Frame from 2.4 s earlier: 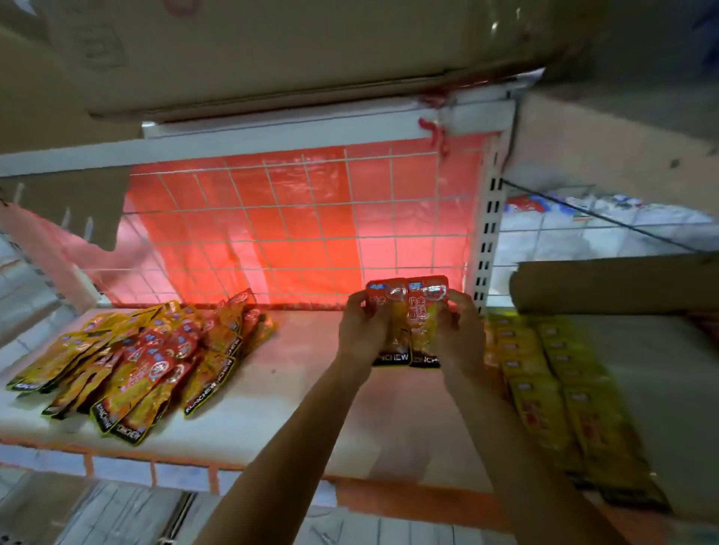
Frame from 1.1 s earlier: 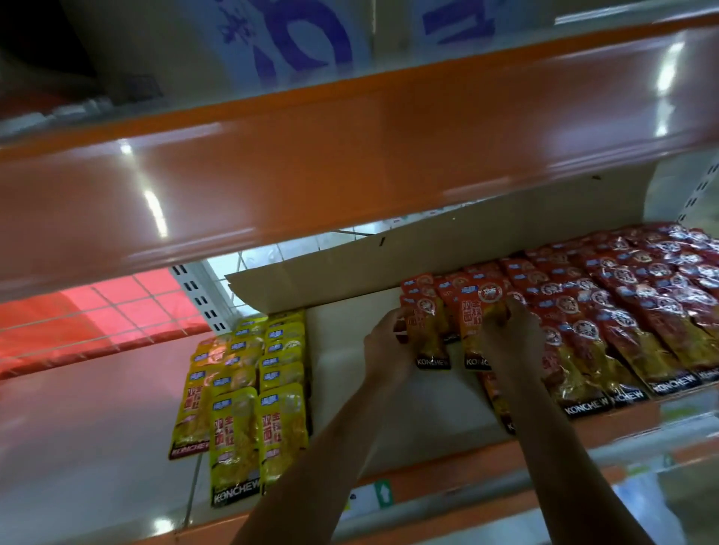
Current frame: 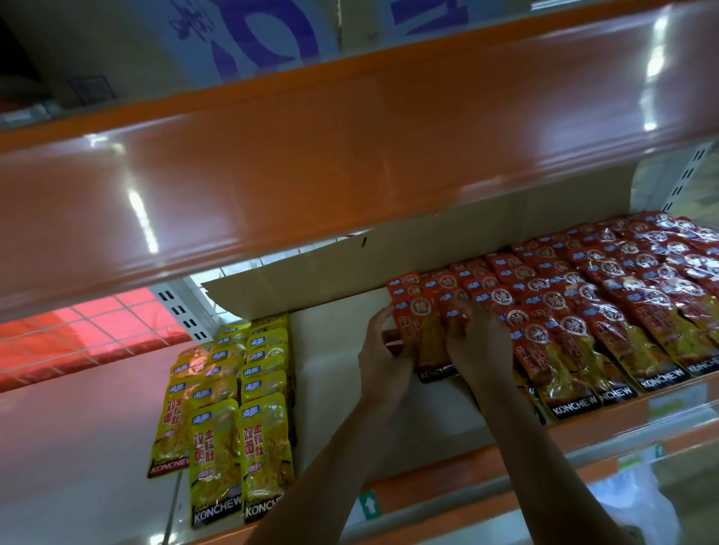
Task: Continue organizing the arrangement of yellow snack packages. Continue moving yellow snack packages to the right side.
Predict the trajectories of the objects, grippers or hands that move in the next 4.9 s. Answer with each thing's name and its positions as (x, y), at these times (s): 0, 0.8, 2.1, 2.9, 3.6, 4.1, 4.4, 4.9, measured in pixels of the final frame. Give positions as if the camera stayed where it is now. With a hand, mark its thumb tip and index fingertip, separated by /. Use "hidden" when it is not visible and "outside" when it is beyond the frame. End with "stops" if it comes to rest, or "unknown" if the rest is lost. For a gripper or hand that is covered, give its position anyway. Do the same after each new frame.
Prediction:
red and yellow snack packet: (428, 338) (432, 348) hidden hidden hidden hidden hidden (411, 360)
red and yellow snack packet: outside outside outside outside outside outside (43, 417) (261, 362)
red and yellow snack packet: outside outside outside outside outside outside (97, 408) (318, 357)
left hand: (420, 333)/(397, 303) (431, 345)/(421, 325) outside outside outside outside (102, 384)/(106, 378) (284, 335)/(285, 337)
right hand: (454, 317)/(454, 294) (453, 331)/(453, 309) outside outside outside (36, 377)/(41, 388) (149, 353)/(150, 360) (340, 320)/(335, 325)

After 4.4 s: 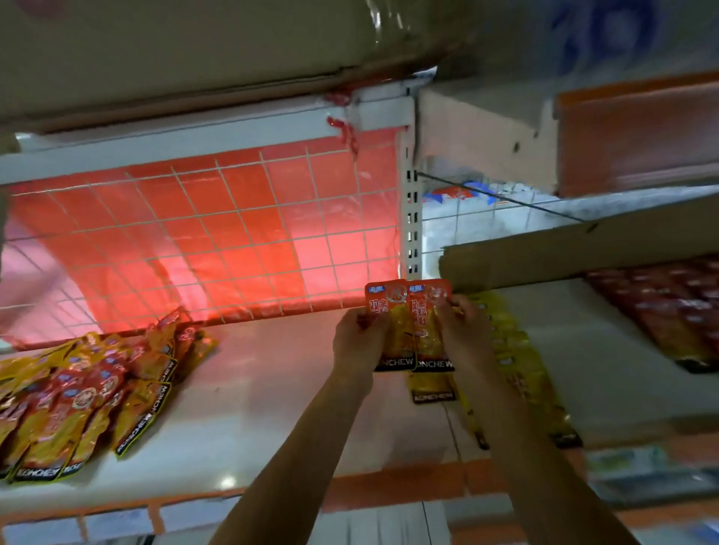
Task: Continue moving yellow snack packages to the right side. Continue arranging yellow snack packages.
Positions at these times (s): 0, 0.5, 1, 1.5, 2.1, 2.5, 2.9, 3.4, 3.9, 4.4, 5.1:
red and yellow snack packet: (390, 326) (586, 306) (695, 337) (711, 348) (718, 349) (717, 341) (717, 341) hidden hidden hidden hidden
red and yellow snack packet: (430, 326) (620, 312) outside outside outside outside outside stops
red and yellow snack packet: (58, 433) (58, 433) (58, 433) (58, 433) (58, 433) (58, 433) (58, 433) (58, 433) (58, 433) (64, 416) (151, 362)
red and yellow snack packet: (95, 425) (95, 425) (95, 425) (95, 425) (95, 425) (95, 425) (95, 425) (95, 425) (95, 425) (102, 414) (198, 365)
left hand: (386, 316)/(385, 313) (554, 296)/(553, 298) (649, 336)/(642, 334) (675, 341)/(652, 344) (652, 337)/(655, 350) (650, 338)/(635, 330) (566, 322)/(561, 304) (354, 336)/(343, 314) (165, 384)/(164, 373) (69, 427)/(50, 424) (148, 365)/(140, 363)
right hand: (437, 294)/(434, 301) (612, 288)/(602, 293) outside outside (690, 366)/outside (690, 354)/(718, 338) (578, 342)/(578, 322) (365, 352)/(363, 330) (186, 386)/(191, 370) (97, 413)/(120, 390) (202, 351)/(199, 349)

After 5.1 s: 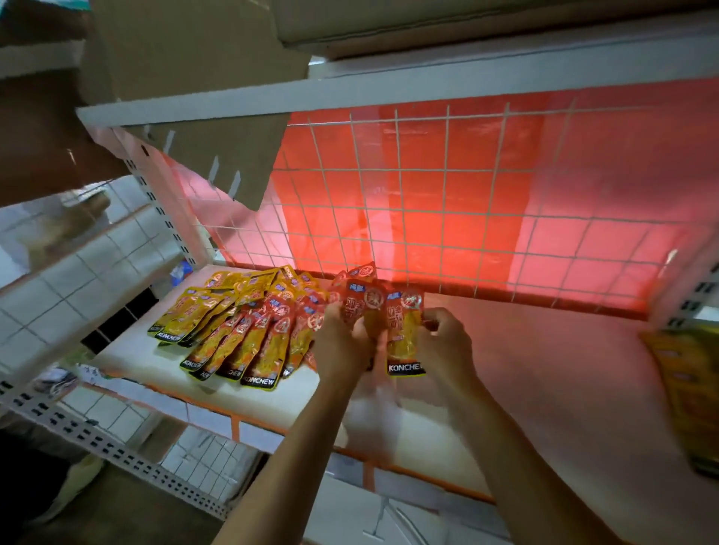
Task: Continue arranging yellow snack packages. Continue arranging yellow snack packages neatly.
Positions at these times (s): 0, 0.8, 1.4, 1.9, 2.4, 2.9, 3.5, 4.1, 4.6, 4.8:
red and yellow snack packet: (363, 315) outside outside outside outside outside outside hidden hidden hidden
red and yellow snack packet: (404, 330) outside outside outside outside outside outside outside stops
left hand: (360, 317)/(350, 311) (712, 328)/(699, 325) outside outside outside outside outside outside (584, 319)/(562, 294) (470, 317)/(448, 298)
right hand: (413, 318)/(410, 315) outside outside outside outside outside outside outside (596, 353)/(588, 316) (482, 344)/(482, 313)

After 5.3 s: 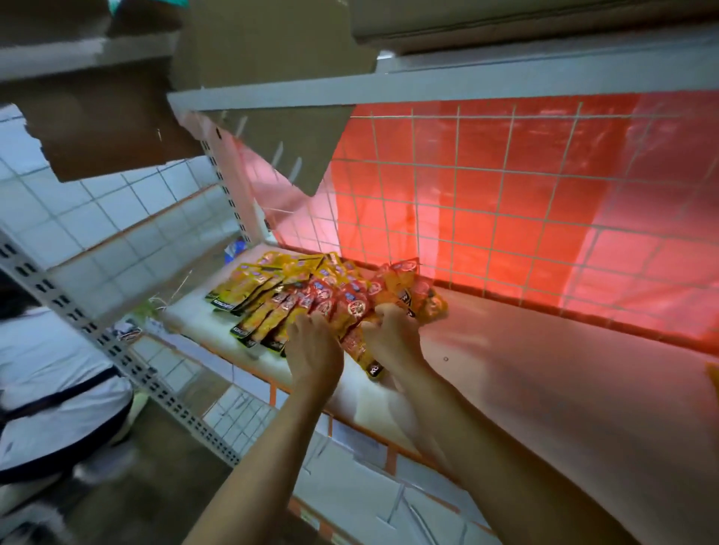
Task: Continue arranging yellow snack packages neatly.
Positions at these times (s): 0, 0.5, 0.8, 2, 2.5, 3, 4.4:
red and yellow snack packet: (317, 315) (326, 317) (354, 315) outside outside outside outside
red and yellow snack packet: (349, 312) (352, 314) (383, 315) outside outside outside outside
left hand: (322, 328)/(321, 327) (329, 324)/(321, 326) (364, 315)/(332, 300) outside outside outside outside
right hand: (367, 324)/(370, 320) (345, 317)/(348, 314) (388, 293)/(382, 293) outside unknown

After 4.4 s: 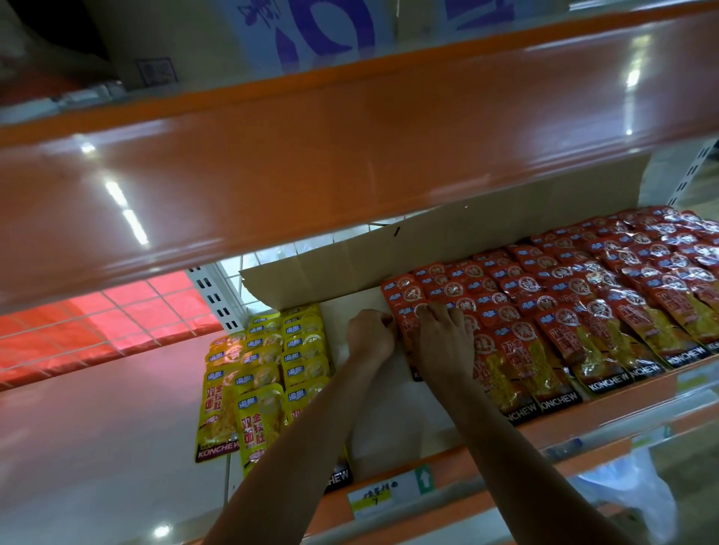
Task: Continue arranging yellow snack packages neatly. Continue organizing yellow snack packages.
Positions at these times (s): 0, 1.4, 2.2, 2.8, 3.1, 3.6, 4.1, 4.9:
red and yellow snack packet: (422, 338) hidden hidden hidden hidden (402, 351) hidden hidden
red and yellow snack packet: outside outside outside outside (21, 423) (228, 361) (386, 353) (428, 365)
red and yellow snack packet: hidden hidden outside outside (116, 385) (290, 340) (444, 342) (457, 371)
left hand: (396, 317)/(395, 320) outside outside outside (92, 405)/(83, 385) (257, 348)/(245, 330) (383, 337)/(382, 341) (414, 345)/(402, 347)
right hand: (420, 325)/(421, 304) outside outside outside/(11, 439) (135, 371)/(141, 374) (303, 325)/(305, 333) (456, 329)/(466, 313) (442, 374)/(473, 346)

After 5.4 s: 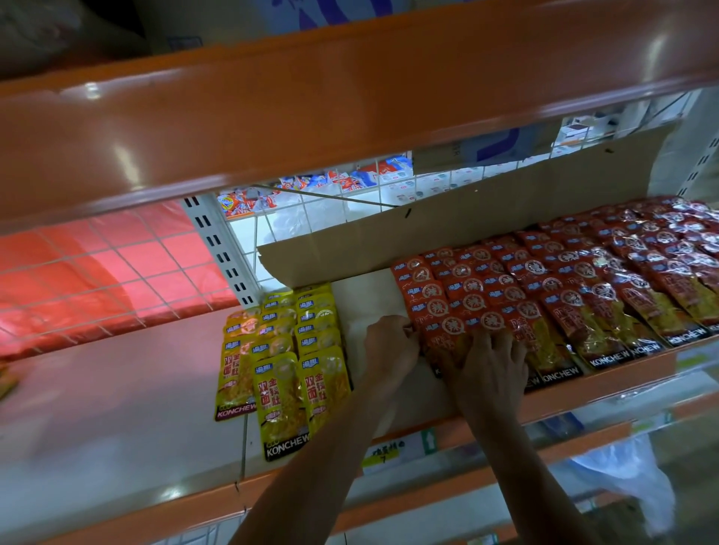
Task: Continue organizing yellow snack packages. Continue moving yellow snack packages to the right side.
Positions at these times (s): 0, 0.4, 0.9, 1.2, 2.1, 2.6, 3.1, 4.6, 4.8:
red and yellow snack packet: (456, 353) (450, 367) stops
red and yellow snack packet: outside outside outside outside outside outside (24, 395) (375, 303) (383, 298)
red and yellow snack packet: outside outside outside outside outside outside (97, 366) (439, 307) (440, 301)
left hand: (415, 325)/(417, 327) (360, 320)/(366, 303) (130, 369)/(127, 353) outside outside outside (29, 379)/(38, 380) (368, 308)/(381, 287) (380, 293)/(385, 287)
right hand: (436, 349)/(481, 328) (372, 336)/(387, 311) (144, 384)/(149, 357) (4, 426)/(19, 396) outside (9, 393)/(19, 391) (117, 375)/(103, 379) (456, 312)/(446, 313) (455, 298)/(449, 302)

